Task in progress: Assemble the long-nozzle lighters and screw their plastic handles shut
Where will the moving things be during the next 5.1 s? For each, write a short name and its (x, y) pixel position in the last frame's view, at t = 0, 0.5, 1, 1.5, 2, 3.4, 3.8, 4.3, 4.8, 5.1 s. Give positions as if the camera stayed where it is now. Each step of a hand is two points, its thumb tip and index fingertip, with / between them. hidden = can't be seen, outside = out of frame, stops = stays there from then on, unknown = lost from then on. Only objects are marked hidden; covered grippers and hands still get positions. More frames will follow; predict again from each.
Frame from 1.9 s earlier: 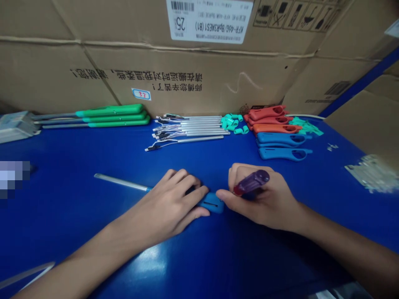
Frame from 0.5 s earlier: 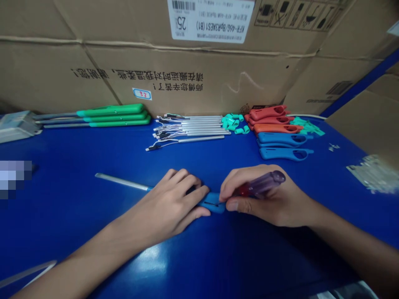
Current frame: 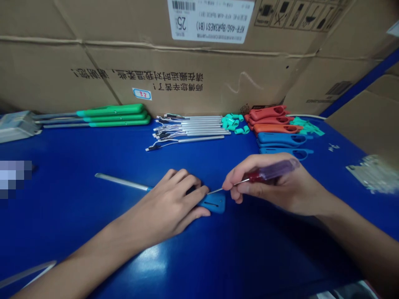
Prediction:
purple and red handled screwdriver: (256, 176) (240, 175) (240, 184) (241, 188) (238, 179) (242, 193) (234, 184) (243, 192) (241, 184) (241, 189)
right hand: (235, 189)/(233, 186) (227, 189)/(227, 190) (229, 195)/(227, 203) (216, 204)/(235, 200) (227, 196)/(229, 198) (223, 205)/(234, 207) (225, 199)/(224, 200) (221, 209)/(234, 204) (227, 197)/(221, 202) (223, 204)/(228, 206)

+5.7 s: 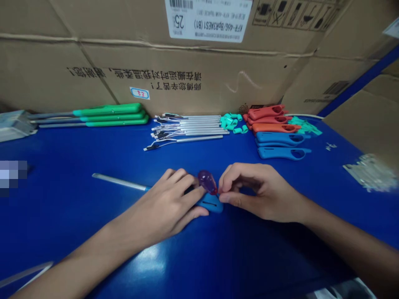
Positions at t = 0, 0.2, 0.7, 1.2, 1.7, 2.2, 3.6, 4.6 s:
purple and red handled screwdriver: (211, 187) (209, 189) (233, 180) (230, 187) (237, 185) (235, 180) (238, 183) (245, 183)
right hand: (217, 201)/(225, 197) (213, 212)/(210, 192) (224, 190)/(218, 196) (222, 200)/(224, 208) (217, 196)/(225, 196) (225, 195)/(224, 203) (219, 195)/(226, 196) (218, 202)/(224, 196)

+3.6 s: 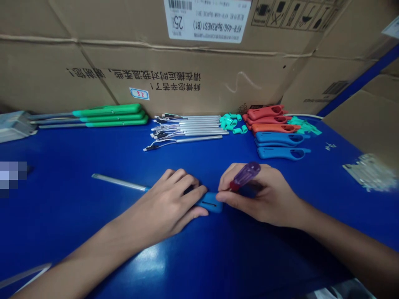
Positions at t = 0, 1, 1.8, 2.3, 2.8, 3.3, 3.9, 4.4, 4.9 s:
purple and red handled screwdriver: (237, 184) (244, 184) (239, 183) (240, 192) (242, 185) (236, 182) (242, 185) (229, 181) (236, 181)
right hand: (218, 195)/(225, 196) (217, 202)/(223, 196) (218, 197)/(232, 198) (226, 202)/(222, 208) (216, 197)/(233, 196) (223, 196)/(221, 200) (219, 200)/(224, 198) (220, 197)/(225, 198) (220, 194)/(218, 191)

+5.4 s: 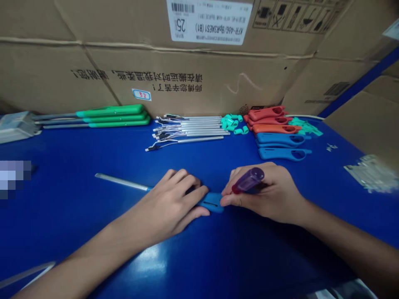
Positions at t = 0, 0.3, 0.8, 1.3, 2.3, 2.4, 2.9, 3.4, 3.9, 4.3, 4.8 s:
purple and red handled screwdriver: (240, 186) (239, 182) (241, 191) (237, 185) (236, 190) (236, 189) (247, 187) (241, 196) (245, 189) (242, 180) (235, 175)
right hand: (220, 202)/(232, 202) (219, 201)/(224, 199) (219, 210)/(229, 207) (219, 199)/(221, 198) (226, 200)/(224, 208) (225, 200)/(226, 207) (221, 204)/(221, 194) (226, 206)/(234, 206) (230, 198)/(225, 204) (221, 199)/(226, 191) (227, 189)/(226, 193)

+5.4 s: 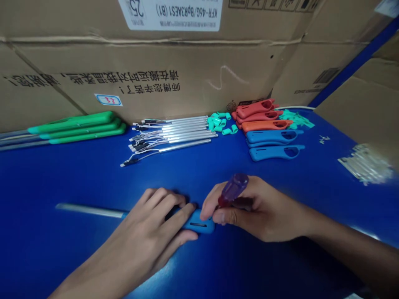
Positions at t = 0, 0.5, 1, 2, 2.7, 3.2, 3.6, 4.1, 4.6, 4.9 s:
purple and red handled screwdriver: (226, 198) (225, 199) (221, 170) (227, 186) (222, 205) (225, 217) (219, 216) (223, 208) (222, 215) (220, 214)
right hand: (211, 214)/(205, 222) (201, 229)/(219, 221) (211, 194)/(209, 174) (212, 207)/(216, 195) (213, 212)/(208, 226) (203, 229)/(215, 226) (207, 227)/(211, 232) (206, 224)/(213, 228) (200, 232)/(211, 229) (200, 233)/(211, 228)

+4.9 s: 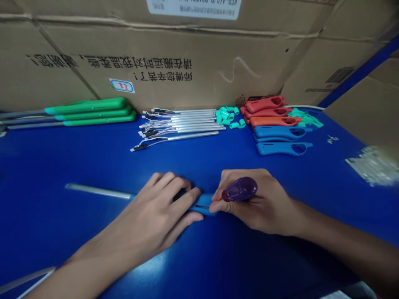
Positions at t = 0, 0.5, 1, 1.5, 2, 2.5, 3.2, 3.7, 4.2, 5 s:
purple and red handled screwdriver: (231, 194) (230, 189) (221, 149) (214, 163) (217, 169) (213, 171) stops
blue long-nozzle lighter: (199, 203) (199, 203) (184, 206) (167, 198) (188, 198) (183, 211) (182, 208) (198, 198) (208, 183) (207, 192)
small mint-green plastic collar: hidden hidden hidden hidden hidden hidden (165, 187) (138, 168) (132, 171) (136, 179)
left hand: (202, 212)/(202, 198) (201, 214)/(202, 196) (187, 218)/(195, 187) (162, 205)/(169, 190) (186, 209)/(185, 201) (185, 212)/(177, 196) (163, 194)/(168, 194) (144, 171)/(145, 163) (132, 177)/(142, 169) (138, 186)/(148, 174)
right hand: (209, 211)/(219, 209) (206, 211)/(218, 208) (222, 171)/(220, 172) (225, 167)/(222, 176) (229, 155)/(224, 149) (231, 128)/(232, 128) (196, 239)/(192, 205) (221, 206)/(213, 206) (230, 191)/(219, 191) (231, 198)/(221, 197)

